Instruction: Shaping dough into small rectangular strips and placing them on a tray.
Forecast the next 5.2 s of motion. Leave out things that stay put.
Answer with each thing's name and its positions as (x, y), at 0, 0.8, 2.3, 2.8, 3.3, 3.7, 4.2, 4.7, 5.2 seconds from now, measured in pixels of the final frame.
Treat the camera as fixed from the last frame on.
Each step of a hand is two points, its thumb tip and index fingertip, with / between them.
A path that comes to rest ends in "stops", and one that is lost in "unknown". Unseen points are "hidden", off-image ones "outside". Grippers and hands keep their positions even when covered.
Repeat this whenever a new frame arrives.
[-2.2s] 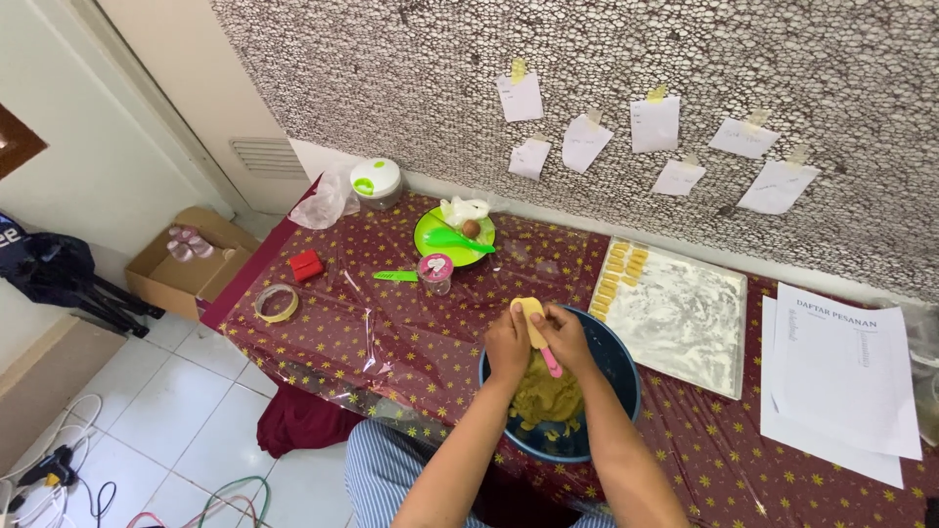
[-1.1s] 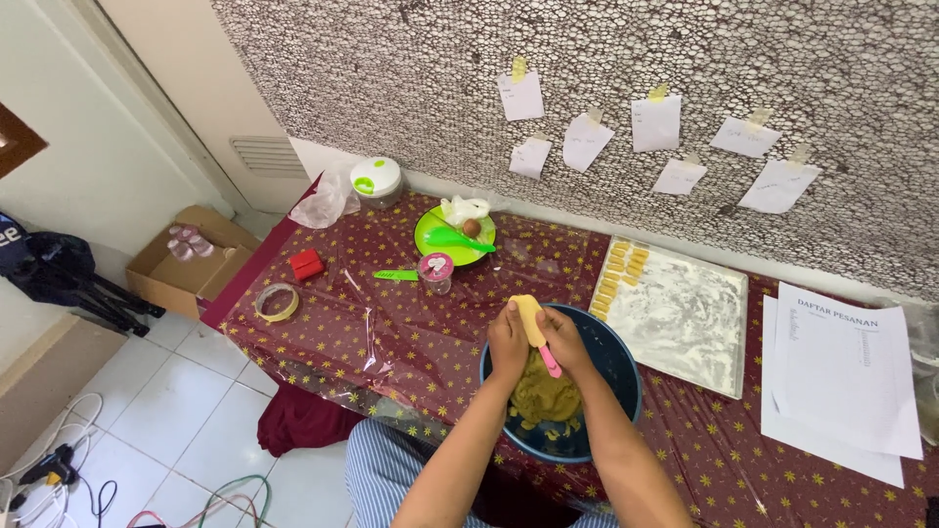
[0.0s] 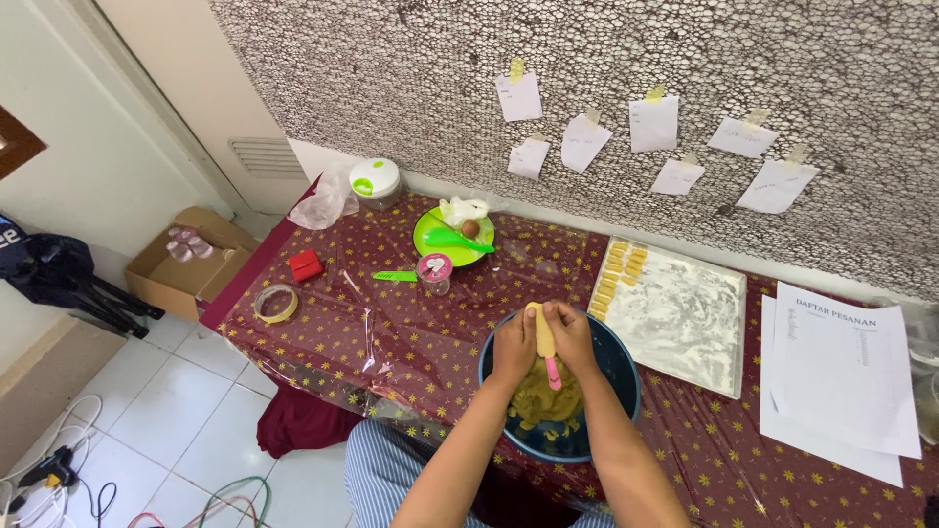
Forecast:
pink-handled tool covered with yellow dough: (546, 346) (548, 347) (546, 342) (557, 337) (572, 326) stops
left hand: (532, 311)/(536, 327) (534, 312)/(541, 327) (528, 308)/(530, 329) (532, 304)/(541, 325) (567, 335)/(568, 339) (566, 335)/(573, 333) (565, 328)/(568, 326) (554, 333)/(564, 329) (563, 333)/(566, 330)
right hand: (544, 304)/(542, 324) (553, 300)/(543, 311) (549, 310)/(545, 324) (566, 355)/(558, 356) (577, 348)/(567, 349) stops

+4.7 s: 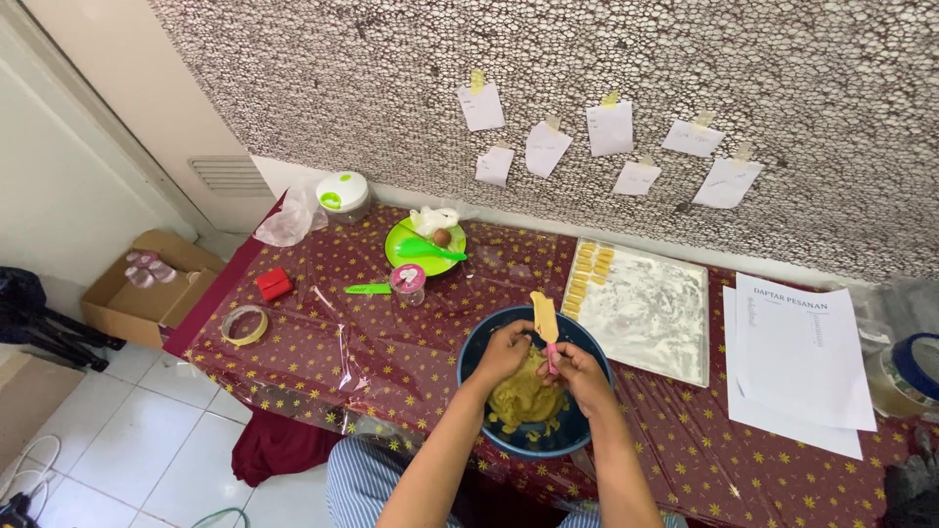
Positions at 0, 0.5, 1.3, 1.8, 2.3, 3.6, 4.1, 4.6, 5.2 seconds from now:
pink-handled tool covered with yellow dough: (547, 327) (548, 328) (543, 333) (540, 335) stops
left hand: (527, 335)/(536, 330) (536, 334)/(538, 331) (528, 325)/(531, 329) (528, 323)/(529, 324) (517, 326)/(528, 330) (521, 320)/(527, 330) stops

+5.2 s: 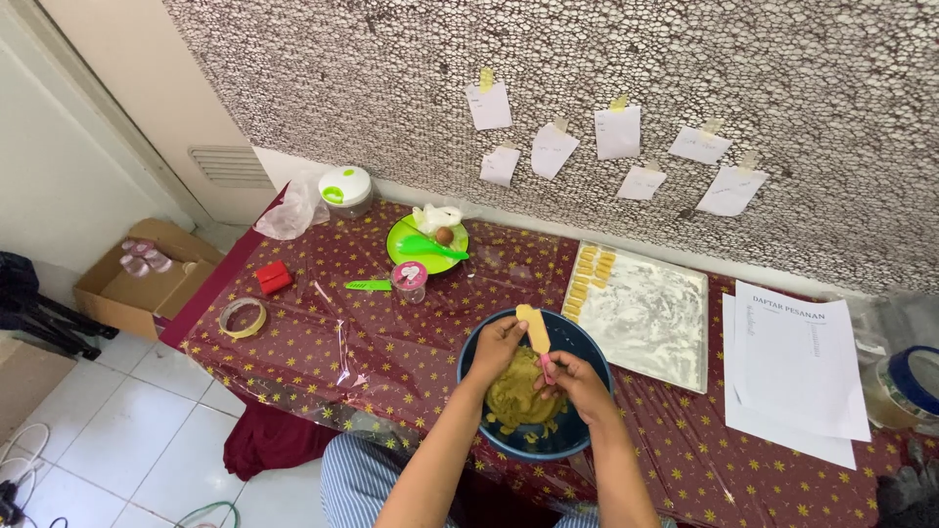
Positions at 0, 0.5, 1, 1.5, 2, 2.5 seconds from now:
right hand: (544, 362)/(537, 363) (538, 367)/(534, 368) (555, 351)/(545, 355) (563, 352)/(552, 356) stops

